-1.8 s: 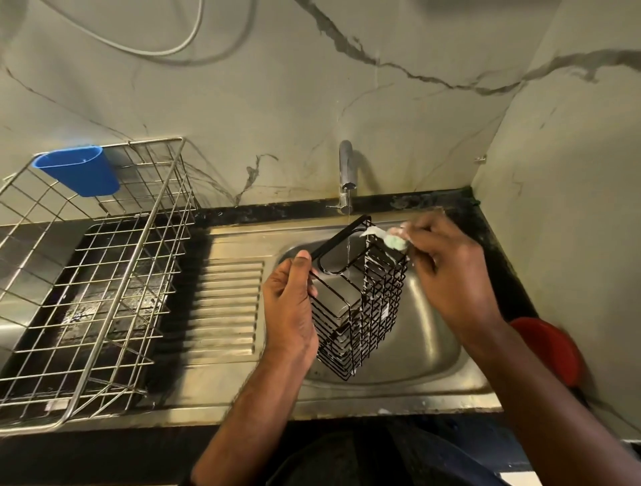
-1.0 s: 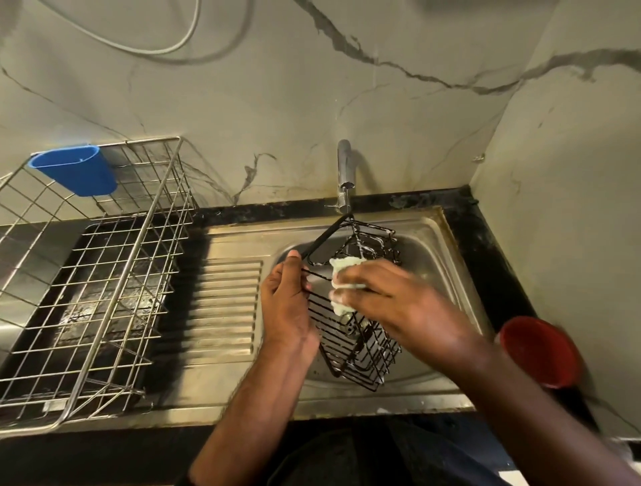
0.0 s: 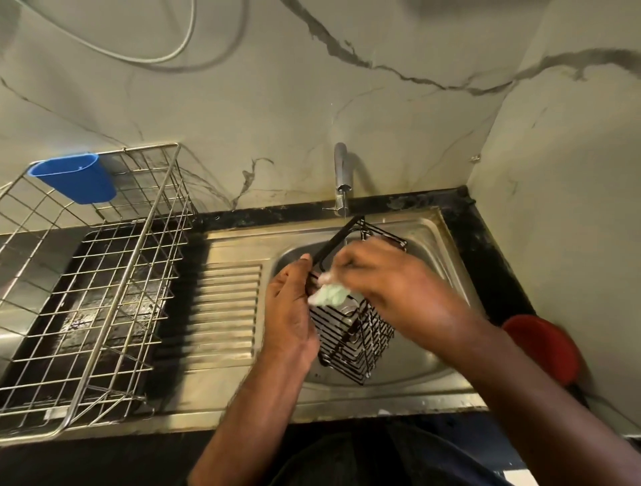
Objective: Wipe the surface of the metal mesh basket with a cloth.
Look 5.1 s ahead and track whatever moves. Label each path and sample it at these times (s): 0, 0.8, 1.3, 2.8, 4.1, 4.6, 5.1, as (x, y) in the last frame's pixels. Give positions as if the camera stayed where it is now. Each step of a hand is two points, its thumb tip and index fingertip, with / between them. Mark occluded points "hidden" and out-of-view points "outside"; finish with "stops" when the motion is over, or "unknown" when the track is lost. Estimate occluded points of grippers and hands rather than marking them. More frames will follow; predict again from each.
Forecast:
black wire mesh basket: (355, 306) (360, 298) (354, 297) (352, 278) (358, 294) (357, 280) (353, 281)
pale green cloth: (330, 294) (379, 243) (385, 243) (399, 233) (389, 257) (420, 250) (422, 238)
left hand: (314, 259)/(324, 265) (315, 256)/(309, 262) (283, 260)/(294, 261) (265, 268)/(274, 289) (307, 261)/(307, 284) (301, 261)/(302, 281) (295, 261)/(298, 282)
right hand: (353, 287)/(327, 276) (403, 243)/(387, 221) (402, 253)/(390, 227) (421, 242)/(412, 219) (414, 253)/(402, 231) (440, 240)/(420, 225) (423, 248)/(421, 236)

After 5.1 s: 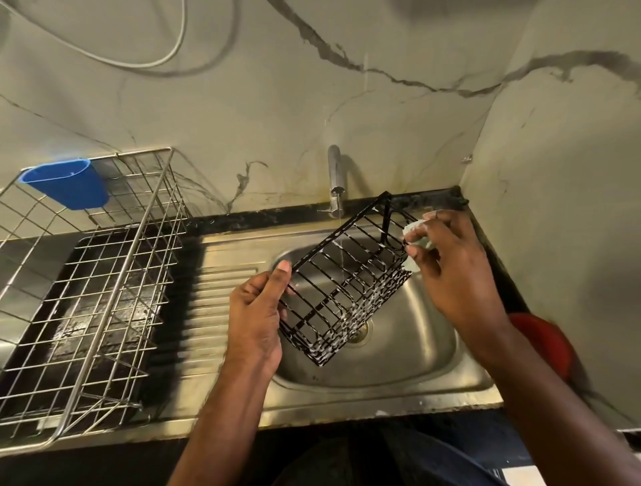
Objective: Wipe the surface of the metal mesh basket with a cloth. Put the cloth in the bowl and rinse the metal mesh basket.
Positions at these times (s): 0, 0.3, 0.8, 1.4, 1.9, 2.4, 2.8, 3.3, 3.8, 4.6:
black wire mesh basket: (348, 283) (354, 281) (369, 280) (350, 279) (363, 280) (365, 286) (381, 278) (410, 294) (434, 288) (357, 280)
pale green cloth: (415, 238) (438, 225) (326, 282) (409, 229) (453, 210) (448, 228) (406, 282) (447, 323) (538, 345) (519, 343)
left hand: (289, 263)/(292, 285) (291, 263)/(292, 285) (305, 257)/(299, 295) (289, 264)/(292, 284) (298, 269)/(293, 290) (302, 271)/(301, 292) (328, 266)/(326, 274) (360, 275)/(362, 284) (384, 273)/(383, 280) (319, 272)/(325, 283)
right hand: (416, 249)/(414, 237) (449, 224)/(448, 209) (344, 290)/(320, 279) (439, 233)/(422, 225) (466, 211)/(453, 194) (463, 227)/(450, 212) (419, 283)/(406, 264) (454, 331)/(448, 310) (559, 346)/(557, 330) (383, 244)/(377, 241)

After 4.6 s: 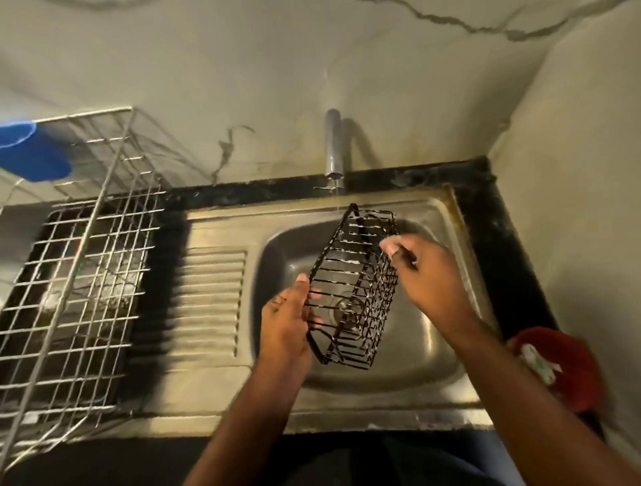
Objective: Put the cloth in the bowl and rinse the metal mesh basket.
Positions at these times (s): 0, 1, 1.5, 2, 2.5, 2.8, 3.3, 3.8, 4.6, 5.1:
black wire mesh basket: (354, 288) (331, 271) (323, 273) (325, 271) (325, 262) (331, 258) (322, 252) stops
left hand: (308, 278)/(316, 290) (308, 244)/(313, 266) (326, 221)/(321, 226) (338, 222)/(338, 236) (343, 227)/(340, 234) (351, 224)/(349, 229) (340, 213)/(341, 215) (330, 212)/(332, 219) stops
right hand: (388, 246)/(382, 239) (326, 187)/(319, 195) (337, 195)/(335, 212) (341, 194)/(330, 199) (344, 203)/(330, 203) (358, 196)/(344, 199) (339, 241)/(347, 219) (341, 242)/(341, 218) (342, 243)/(340, 222) (347, 244)/(345, 220)

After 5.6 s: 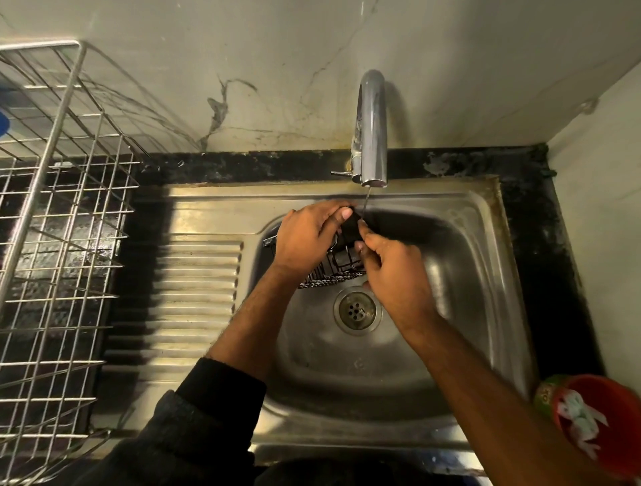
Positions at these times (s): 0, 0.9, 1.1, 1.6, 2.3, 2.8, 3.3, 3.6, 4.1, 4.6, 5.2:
black wire mesh basket: (329, 257) (321, 254) (318, 257) (315, 259) (314, 258) (327, 255) (328, 250) (326, 249) (329, 247) (326, 246) (324, 247)
left hand: (345, 205)/(350, 201) (327, 195)/(331, 194) (320, 197)/(323, 193) (315, 205)/(320, 211) (310, 199)/(312, 210) (338, 199)/(334, 208) (345, 187)/(338, 200) (341, 182)/(335, 197) (347, 179)/(345, 186) (344, 173)/(338, 191) (345, 171)/(334, 192)
right hand: (363, 243)/(363, 216) (356, 239)/(362, 227) (368, 246)/(363, 236) (383, 229)/(367, 228) (350, 190)/(338, 202) (371, 214)/(356, 220) (381, 201)/(370, 213) (361, 235)/(359, 233) (369, 239)/(366, 224) (364, 229)/(363, 217) (362, 230)/(363, 218)

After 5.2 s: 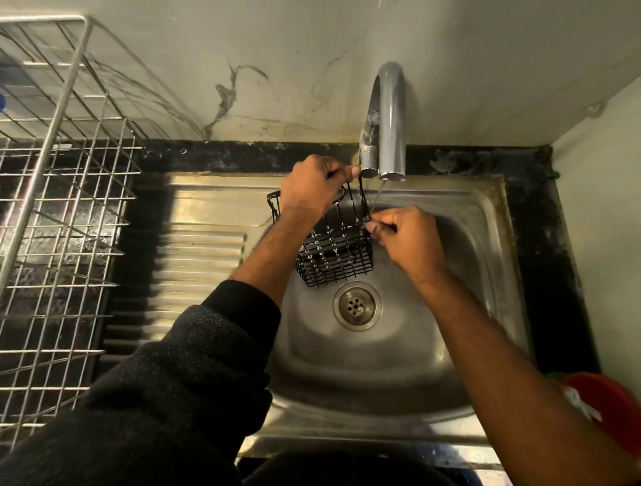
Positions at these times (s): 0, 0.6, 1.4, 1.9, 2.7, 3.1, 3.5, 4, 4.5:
black wire mesh basket: (330, 240) (318, 254) (335, 301) (376, 281) (377, 258) (371, 262) (344, 280) (329, 305) (322, 323)
left hand: (355, 165)/(344, 186) (319, 189)/(315, 203) (323, 254)/(326, 276) (320, 233)/(327, 251) (298, 207)/(311, 233) (286, 216)/(301, 241) (249, 236)/(271, 267) (230, 268)/(259, 295) (203, 303)/(247, 281)
right hand: (370, 224)/(371, 213) (399, 200)/(375, 216) (365, 217)/(355, 234) (443, 221)/(416, 237) (416, 227)/(416, 203) (414, 231)/(408, 209) (386, 241)/(380, 220) (372, 282)/(372, 240) (372, 303)/(375, 255)

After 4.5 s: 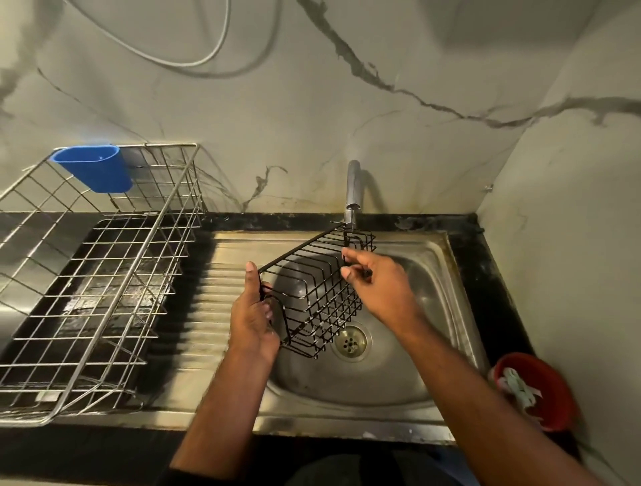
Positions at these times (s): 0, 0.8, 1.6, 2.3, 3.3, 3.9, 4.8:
black wire mesh basket: (314, 290) (321, 289) (334, 279) (329, 280) (321, 279) (326, 279) (348, 276)
left hand: (248, 263)/(269, 272) (247, 267)/(260, 293) (245, 250)/(274, 269) (257, 259)/(270, 274) (252, 269)/(258, 274) (259, 266)/(266, 274) (282, 267)/(288, 273)
right hand: (344, 272)/(345, 246) (377, 250)/(391, 238) (395, 252)/(387, 259) (398, 235)/(389, 237) (382, 242)/(384, 234) (385, 243)/(391, 232) (411, 243)/(416, 230)

